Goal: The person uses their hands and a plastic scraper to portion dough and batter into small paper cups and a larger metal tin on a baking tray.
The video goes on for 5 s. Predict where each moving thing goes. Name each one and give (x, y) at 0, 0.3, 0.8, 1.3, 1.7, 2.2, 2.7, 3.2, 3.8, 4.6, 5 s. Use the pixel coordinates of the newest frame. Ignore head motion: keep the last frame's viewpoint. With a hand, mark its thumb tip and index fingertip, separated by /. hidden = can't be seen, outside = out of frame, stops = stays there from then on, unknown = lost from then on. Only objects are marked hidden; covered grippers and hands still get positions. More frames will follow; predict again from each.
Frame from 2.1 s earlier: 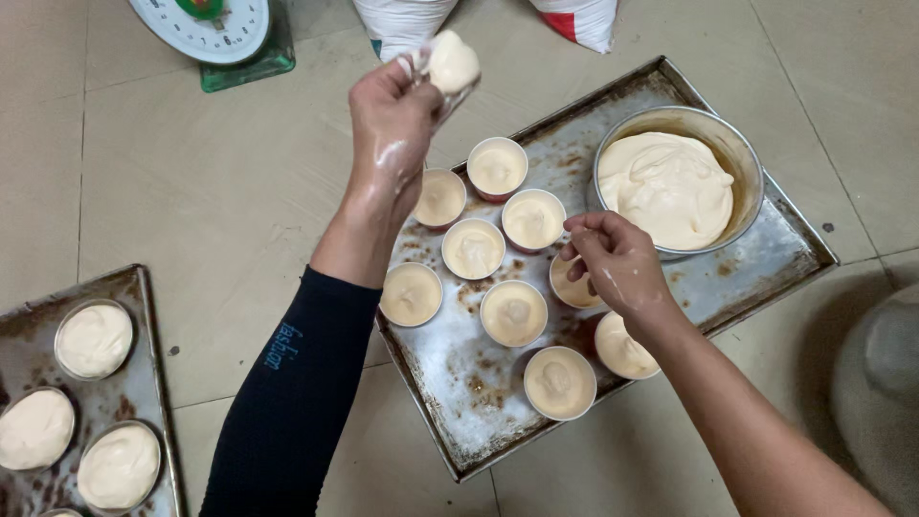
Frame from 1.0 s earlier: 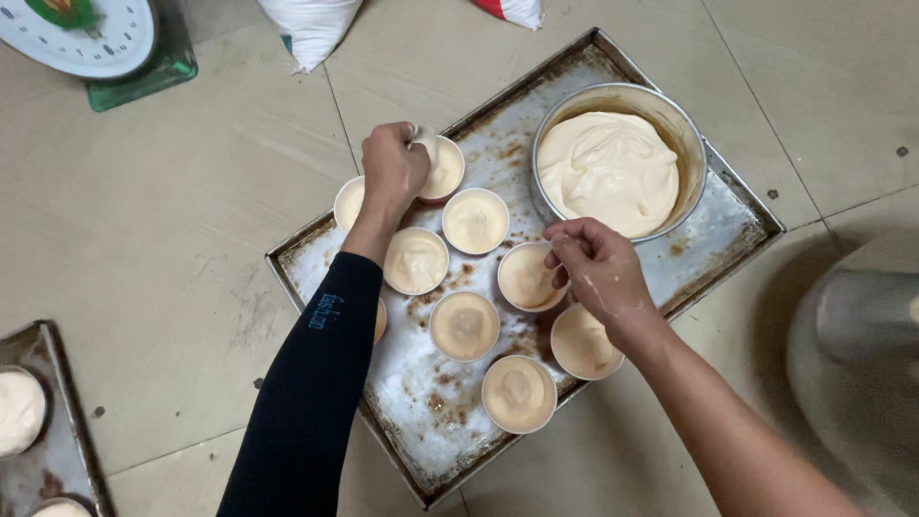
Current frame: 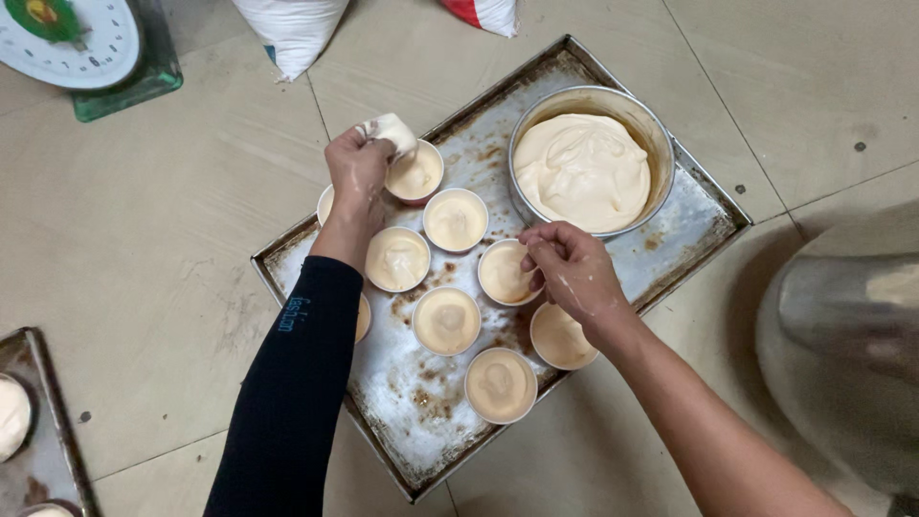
left hand: (390, 145)/(390, 129) (385, 120)/(383, 98) (256, 246)/(258, 221) (322, 315)/(334, 294) (295, 299)/(308, 290) (265, 340)/(320, 336) (464, 352)/(553, 349) (624, 375)/(690, 374) (721, 418)/(635, 324) (586, 433)/(613, 371) (611, 506)/(624, 434)
right hand: (528, 241)/(519, 243) (526, 243)/(519, 246) (505, 256)/(496, 256) (501, 276)/(492, 275) (467, 324)/(459, 321) (366, 475)/(364, 380) (515, 417)/(515, 373) (691, 410)/(688, 421) (675, 389)/(637, 371) (597, 384)/(568, 369) (539, 450)/(603, 298)

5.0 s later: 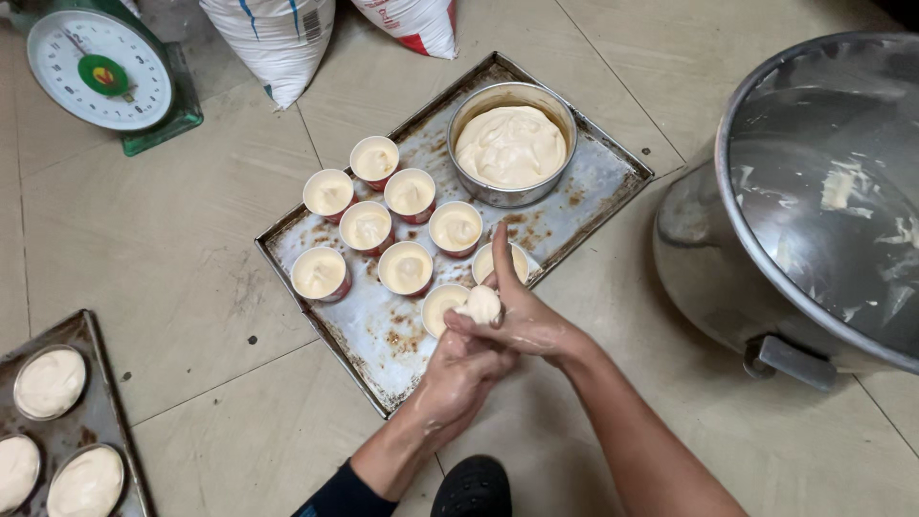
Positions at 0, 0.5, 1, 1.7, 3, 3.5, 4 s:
large steel mixing bowl: (816, 208) (816, 208) (816, 208) (816, 208) (816, 208) (763, 187) (833, 209)
white plastic dough scraper: (728, 234) (728, 234) (728, 234) (728, 234) (728, 234) (728, 234) (778, 201)
left hand: (509, 358)/(518, 310) (443, 314)/(437, 302) (485, 307)/(470, 292) (437, 295)/(452, 238) (633, 217)/(629, 186) (896, 218)/(900, 175) (816, 173)/(828, 167)
right hand: (456, 324)/(510, 230) (499, 290)/(497, 296) (480, 295)/(466, 315) (476, 276)/(469, 283) (859, 132)/(861, 121) outside outside

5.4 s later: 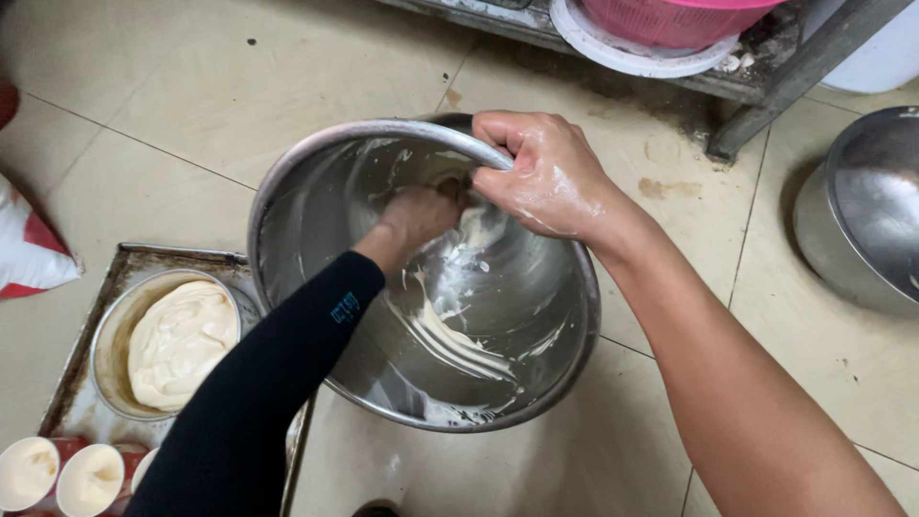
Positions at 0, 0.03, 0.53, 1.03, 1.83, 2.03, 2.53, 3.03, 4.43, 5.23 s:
large steel mixing bowl: (427, 273) (424, 274) (422, 266) (426, 260) (441, 251) (442, 226) (463, 202) (470, 192) stops
white plastic dough scraper: (462, 208) (469, 211) (424, 193) (477, 325) (486, 272) (517, 295) (289, 226) outside (59, 221) (235, 325)
left hand: (445, 208)/(453, 197) (450, 199)/(456, 185) (423, 217)/(429, 190) (480, 328)/(491, 296) (485, 269)/(489, 237) (520, 301)/(518, 273) (274, 244)/(266, 191) outside outside/(0, 229) (163, 312)/(165, 285)
right hand: (487, 177)/(503, 168) (486, 178)/(502, 169) (489, 181)/(499, 174) (486, 175)/(520, 177) (507, 163)/(551, 176) (526, 143)/(560, 160) (567, 233)/(571, 221) (472, 226)/(497, 192) (135, 168)/(136, 111) (200, 308)/(212, 303)

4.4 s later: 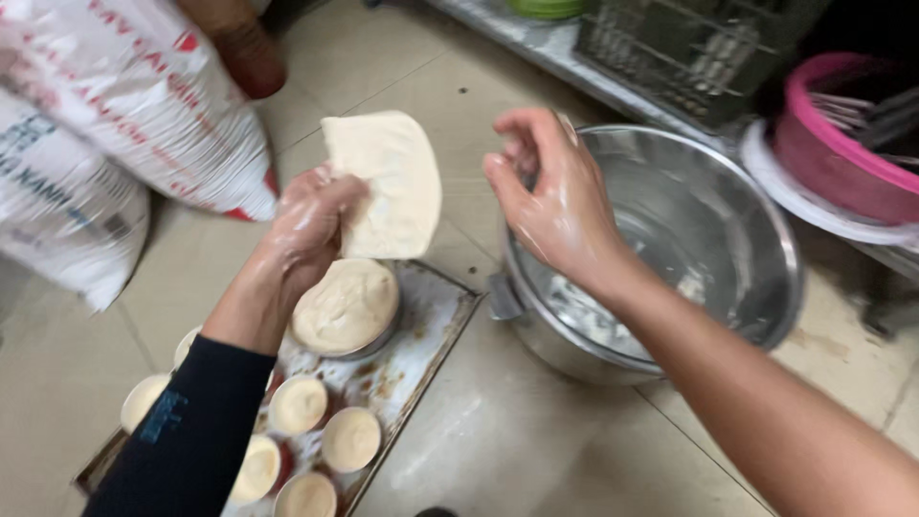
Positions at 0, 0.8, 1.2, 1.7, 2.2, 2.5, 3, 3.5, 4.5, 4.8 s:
white plastic dough scraper: (383, 184) (402, 294) (408, 298) (390, 245) (425, 303) (415, 273) (404, 249) (416, 233) (412, 236) (412, 226)
left hand: (363, 193)/(375, 178) (385, 269)/(389, 251) (388, 228)/(391, 258) (358, 239)/(374, 258) (379, 264)/(386, 282) (355, 234)/(373, 256) (375, 255)/(399, 273) (376, 263)/(399, 284) (369, 237)/(383, 266) (371, 246)/(378, 273)
right hand: (495, 168)/(509, 134) (405, 276)/(410, 276) (410, 274)/(408, 280) (409, 227)/(407, 233) (412, 279)/(404, 279) (414, 237)/(403, 242) (426, 213)/(426, 224) (442, 215)/(438, 223) (425, 214)/(419, 214) (430, 215)/(421, 216)

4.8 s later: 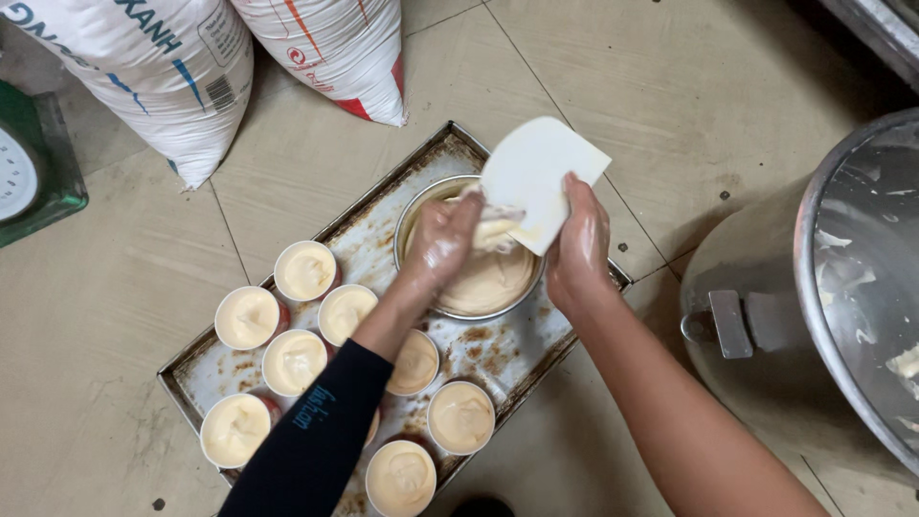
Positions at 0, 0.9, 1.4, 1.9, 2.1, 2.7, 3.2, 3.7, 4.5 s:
white plastic dough scraper: (540, 181) (544, 214) (540, 252) (553, 262) (539, 216) (498, 275) (471, 231) (508, 244) (506, 204)
left hand: (477, 195)/(477, 231) (484, 181)/(496, 217) (496, 205)/(478, 243) (491, 201)/(488, 234) (477, 199)/(487, 227) (423, 187)/(459, 190) (427, 204)/(472, 210) (380, 196)/(431, 192) (351, 175)/(396, 166)
right hand: (572, 173)/(552, 169) (570, 181)/(554, 175) (556, 218)/(599, 170) (557, 239)/(535, 237) (559, 204)/(546, 204) (512, 295)/(516, 275) (482, 242)/(489, 229) (513, 237)/(522, 247) (517, 219)/(518, 215)

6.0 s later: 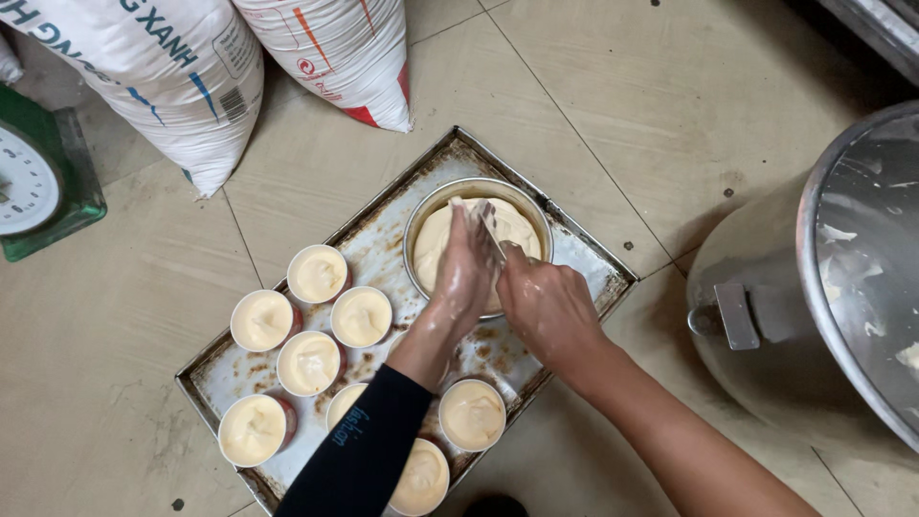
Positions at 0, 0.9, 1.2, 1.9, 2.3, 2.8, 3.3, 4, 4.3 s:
white plastic dough scraper: (492, 240) (526, 239) (494, 273) (543, 282) (706, 177) outside outside (761, 280) (673, 333)
left hand: (453, 209)/(487, 206) (397, 197)/(444, 189) (413, 235)/(454, 222) (496, 176)/(526, 210) (629, 224)/(671, 245) outside outside (740, 271)/(753, 258) (669, 329)/(666, 312)
right hand: (508, 272)/(510, 256) (543, 233)/(544, 234) (499, 293)/(508, 297) (556, 254)/(538, 259) (761, 152)/(736, 154) outside outside outside outside

